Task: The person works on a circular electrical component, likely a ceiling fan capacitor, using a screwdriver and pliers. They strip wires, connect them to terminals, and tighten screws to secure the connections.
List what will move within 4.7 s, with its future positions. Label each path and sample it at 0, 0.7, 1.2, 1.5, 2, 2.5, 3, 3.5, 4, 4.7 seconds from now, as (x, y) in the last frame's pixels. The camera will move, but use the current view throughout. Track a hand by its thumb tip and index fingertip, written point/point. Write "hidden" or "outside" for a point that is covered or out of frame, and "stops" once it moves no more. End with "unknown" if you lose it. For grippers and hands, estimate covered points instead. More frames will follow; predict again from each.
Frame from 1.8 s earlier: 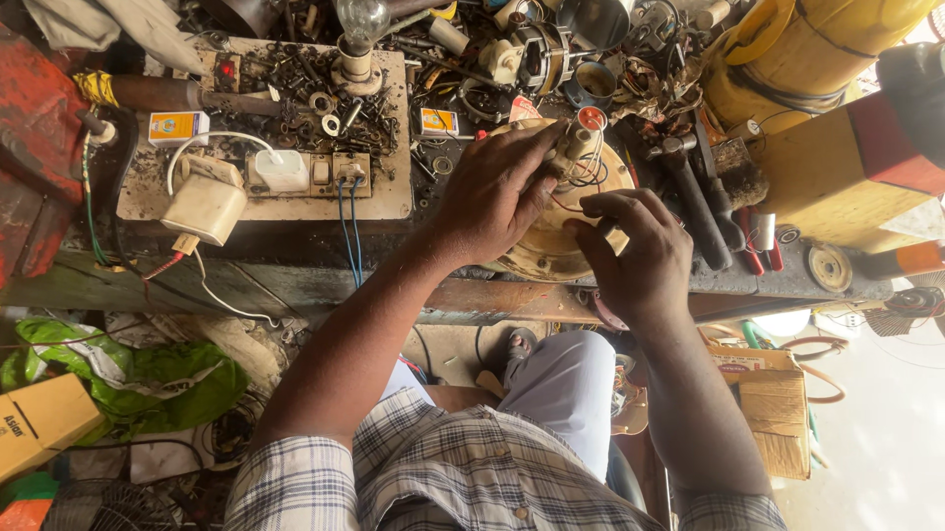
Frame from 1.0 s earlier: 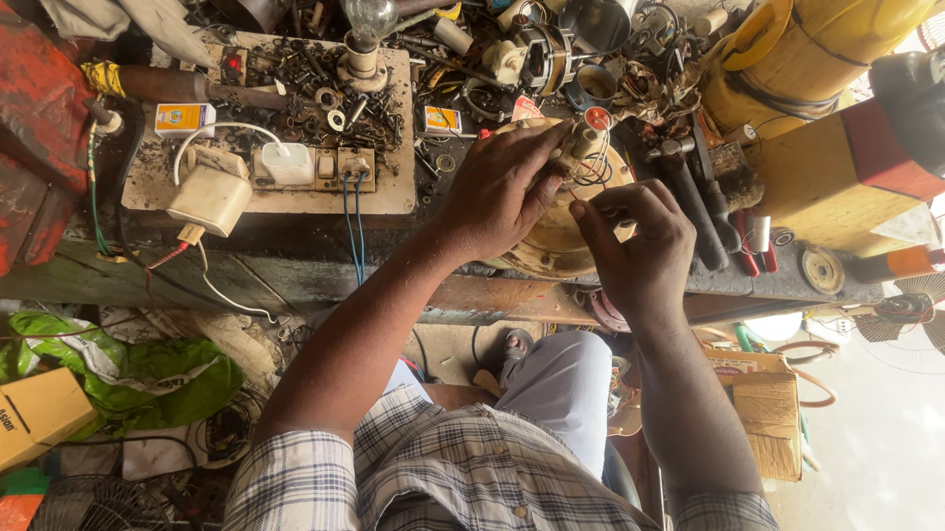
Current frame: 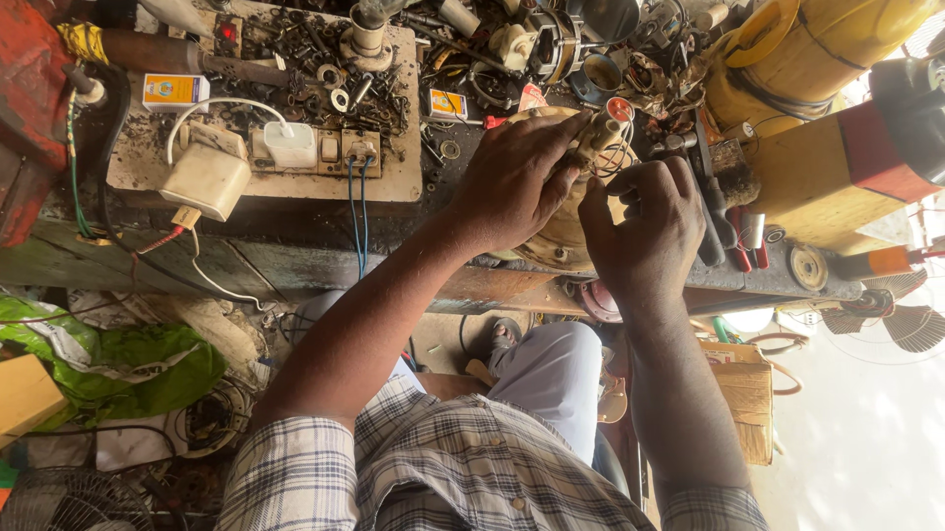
green-handled screwdriver: hidden hidden hidden hidden hidden hidden hidden (634, 228) (634, 250) (608, 230)
left hand: (575, 169)/(581, 110) (575, 169)/(579, 110) (572, 171)/(581, 109) (574, 171)/(581, 115) (572, 173)/(580, 125) (559, 185)/(603, 92) (551, 192)/(589, 89) (545, 193)/(608, 79) (544, 194)/(593, 140) (562, 194)/(593, 137)
right hand: (596, 183)/(618, 190) (601, 184)/(608, 174) (604, 176)/(611, 168) (601, 174)/(611, 167) (599, 174)/(605, 167) (587, 203)/(631, 172) (607, 244)/(623, 220) (642, 252)/(649, 231) (635, 269)/(655, 251) (604, 252)/(626, 230)

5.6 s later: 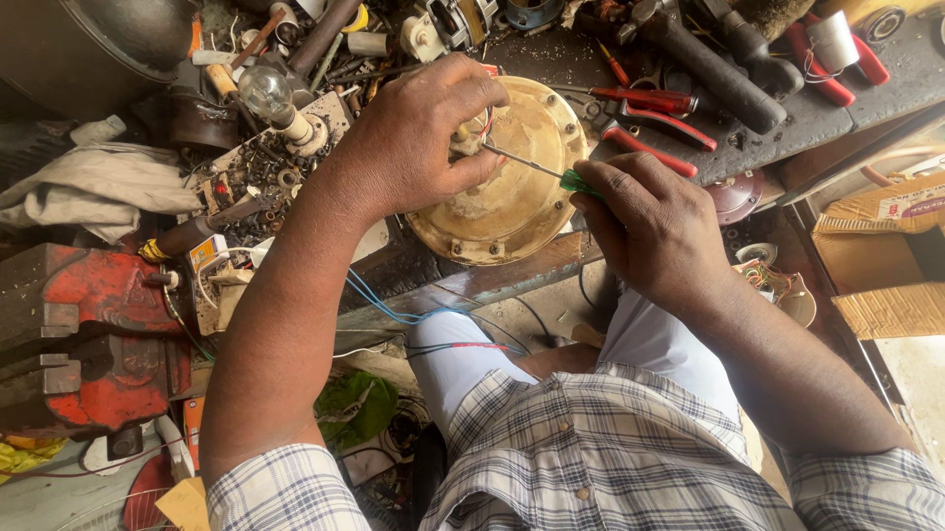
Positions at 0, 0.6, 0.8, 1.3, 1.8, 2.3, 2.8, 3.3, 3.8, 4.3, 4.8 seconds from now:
green-handled screwdriver: (564, 178) (566, 177) (565, 172) (568, 160) (577, 159) (576, 151) (581, 146) (582, 152) (577, 150) (575, 151) (580, 161)
left hand: (498, 159)/(502, 93) (501, 161)/(502, 95) (501, 160)/(500, 91) (501, 162)/(500, 92) (499, 165)/(496, 90) (500, 165)/(496, 89) (505, 160)/(498, 88) (507, 165)/(504, 85) (512, 154)/(390, 92) (506, 153)/(422, 105) (506, 156)/(422, 112)
right hand: (577, 203)/(582, 170) (577, 203)/(582, 169) (578, 196)/(579, 162) (572, 179)/(590, 147) (584, 170)/(597, 148) (575, 169)/(597, 145) (582, 159)/(602, 135) (574, 166)/(597, 144) (591, 157)/(585, 132) (586, 150)/(582, 136) (585, 165)/(604, 163)

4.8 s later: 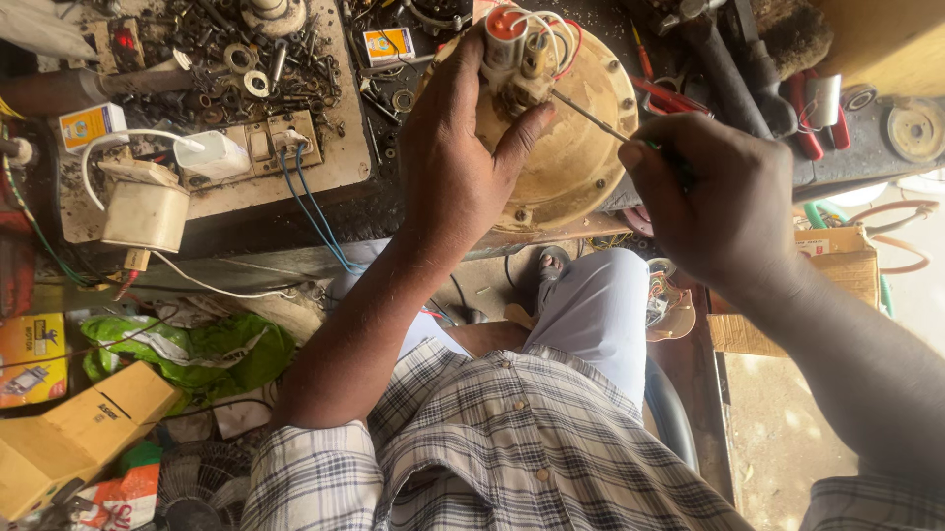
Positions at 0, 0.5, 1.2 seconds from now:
green-handled screwdriver: (629, 143) (630, 145) (606, 138)
right hand: (636, 148)/(651, 152) (637, 152)/(625, 131) (619, 146)/(617, 143)

